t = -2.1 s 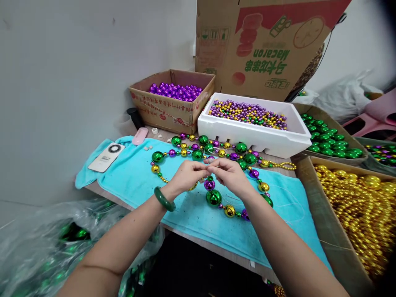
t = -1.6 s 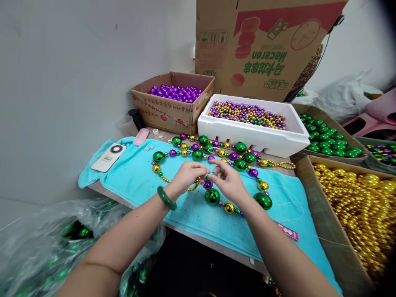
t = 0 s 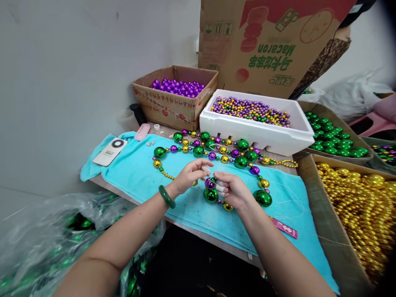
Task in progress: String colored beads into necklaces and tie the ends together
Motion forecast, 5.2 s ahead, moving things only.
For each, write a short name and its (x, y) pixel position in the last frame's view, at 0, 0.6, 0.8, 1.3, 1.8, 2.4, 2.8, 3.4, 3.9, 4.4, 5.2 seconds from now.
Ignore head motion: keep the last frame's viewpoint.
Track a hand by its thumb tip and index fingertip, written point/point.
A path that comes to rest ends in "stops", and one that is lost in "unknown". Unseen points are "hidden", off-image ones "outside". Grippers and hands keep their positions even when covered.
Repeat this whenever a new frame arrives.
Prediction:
green, purple and gold bead necklace: (210, 183) (210, 182) (209, 181) (207, 187) (206, 191) (208, 202) (208, 206) (214, 206) (214, 210) (215, 212) (218, 214)
left hand: (209, 173)/(214, 167) (213, 168)/(209, 171) (213, 168)/(209, 171) (213, 177)/(214, 179) (197, 170)/(194, 173) (198, 181)/(196, 183) (201, 181)/(198, 183) (204, 183)/(200, 186) (204, 187)/(201, 189) (208, 192)/(205, 195) (211, 201)/(212, 207)
right hand: (214, 175)/(220, 178) (214, 176)/(212, 175) (212, 180)/(208, 179) (213, 180)/(215, 182) (213, 183)/(215, 186) (218, 175)/(222, 182) (209, 179)/(216, 183) (210, 181)/(216, 183) (209, 182)/(216, 185) (209, 185)/(216, 189) (211, 178)/(220, 183)

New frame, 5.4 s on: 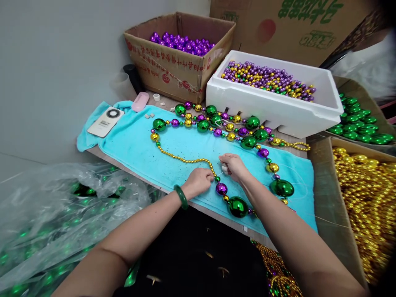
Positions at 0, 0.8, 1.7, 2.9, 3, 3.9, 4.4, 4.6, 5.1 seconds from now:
green, purple and gold bead necklace: (222, 189) (222, 190) (220, 188) (222, 196) (220, 198) (223, 198) (223, 199) (223, 193) (224, 184)
left hand: (212, 179)/(214, 184) (213, 180)/(214, 184) (207, 160)/(203, 164) (215, 183)/(212, 187) unknown
right hand: (215, 156)/(224, 161) (218, 157)/(224, 160) (212, 167)/(219, 170) (208, 167)/(210, 173) (199, 185)/(199, 187) (192, 201)/(192, 202) (190, 204)/(189, 202) (194, 210)/(197, 209) (215, 180)/(208, 175)

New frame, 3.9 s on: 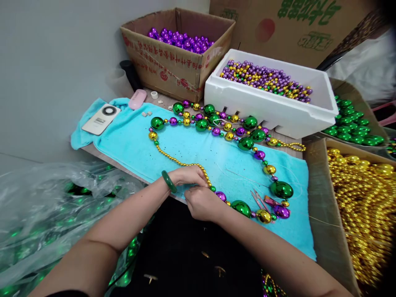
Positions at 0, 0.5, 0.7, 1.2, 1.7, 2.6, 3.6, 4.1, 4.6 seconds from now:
green, purple and gold bead necklace: (220, 197) (220, 199) (220, 192) (221, 184) (219, 176) (220, 182) (217, 182) (219, 185) (221, 180)
left hand: (207, 188)/(206, 190) (209, 190)/(205, 190) (209, 184)/(206, 185) (211, 177)/(212, 178) (208, 172)/(206, 174) (202, 177)/(204, 180) (199, 160)/(200, 164) (202, 165)/(201, 170) (208, 166)/(209, 168)
right hand: (189, 200)/(189, 201) (187, 203)/(186, 201) (191, 209)/(194, 208) (212, 179)/(205, 175) (213, 168)/(214, 169) (210, 159)/(217, 161) (210, 162)/(213, 164) (211, 163)/(217, 165) (218, 161)/(217, 162)

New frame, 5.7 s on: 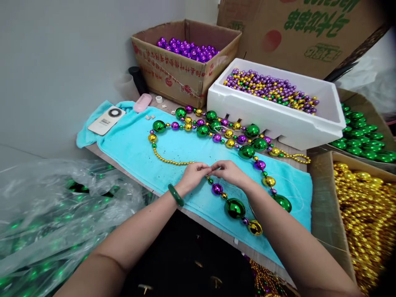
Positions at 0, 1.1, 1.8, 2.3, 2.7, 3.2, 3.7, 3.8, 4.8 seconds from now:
left hand: (212, 170)/(212, 173) (210, 173)/(216, 170) (201, 179)/(204, 185) (205, 168)/(204, 170) (205, 173)/(205, 175) (209, 173)/(211, 174) (214, 170)/(215, 174) (215, 170)/(216, 174) (213, 175)/(216, 172)
right hand: (211, 171)/(209, 170) (211, 176)/(207, 175) (231, 174)/(230, 175) (218, 169)/(220, 170) (212, 174)/(217, 175) (219, 173)/(218, 171) (221, 167)/(220, 167) (219, 169)/(217, 170) (216, 174)/(218, 177)

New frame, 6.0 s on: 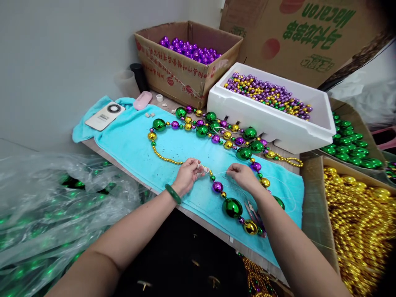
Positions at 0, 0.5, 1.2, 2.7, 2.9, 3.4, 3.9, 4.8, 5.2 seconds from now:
green, purple and gold bead necklace: (217, 187) (215, 189) (219, 191) (242, 159) (238, 156) (208, 161) (212, 174) (213, 177) (216, 183)
left hand: (200, 161)/(199, 164) (200, 159)/(200, 162) (204, 167)/(203, 170) (211, 135)/(211, 136) (226, 145)/(230, 136) (205, 135)/(203, 146) (208, 145)/(204, 160) (216, 158)/(218, 167) (222, 167)/(224, 175)
right hand: (228, 175)/(228, 177) (222, 169)/(225, 174) (213, 170)/(217, 174) (271, 138)/(264, 145) (254, 126)/(250, 138) (241, 144)/(242, 141) (230, 156)/(222, 154) (224, 156)/(221, 155) (221, 157)/(221, 155)

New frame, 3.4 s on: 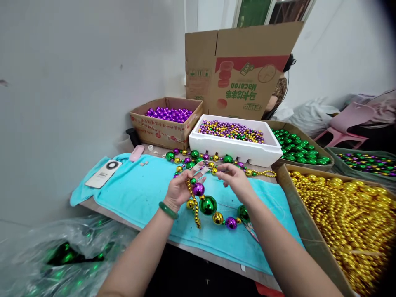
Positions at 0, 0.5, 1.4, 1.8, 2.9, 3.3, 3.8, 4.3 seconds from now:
green, purple and gold bead necklace: (198, 190) (204, 199) (206, 202) (209, 207) (205, 201) (206, 204) (209, 206) (205, 201)
left hand: (191, 171)/(192, 179) (194, 178)/(195, 189) (203, 186)/(206, 192) (208, 191)/(211, 197) (196, 181)/(197, 187) (200, 185)/(202, 192) (203, 186)/(204, 193) (196, 183)/(197, 189)
right hand: (217, 171)/(218, 169) (213, 181)/(207, 181) (210, 183)/(209, 183) (209, 184)/(209, 183) (208, 187)/(207, 190) (208, 186)/(206, 187) (205, 187)/(206, 188) (210, 187)/(206, 189)

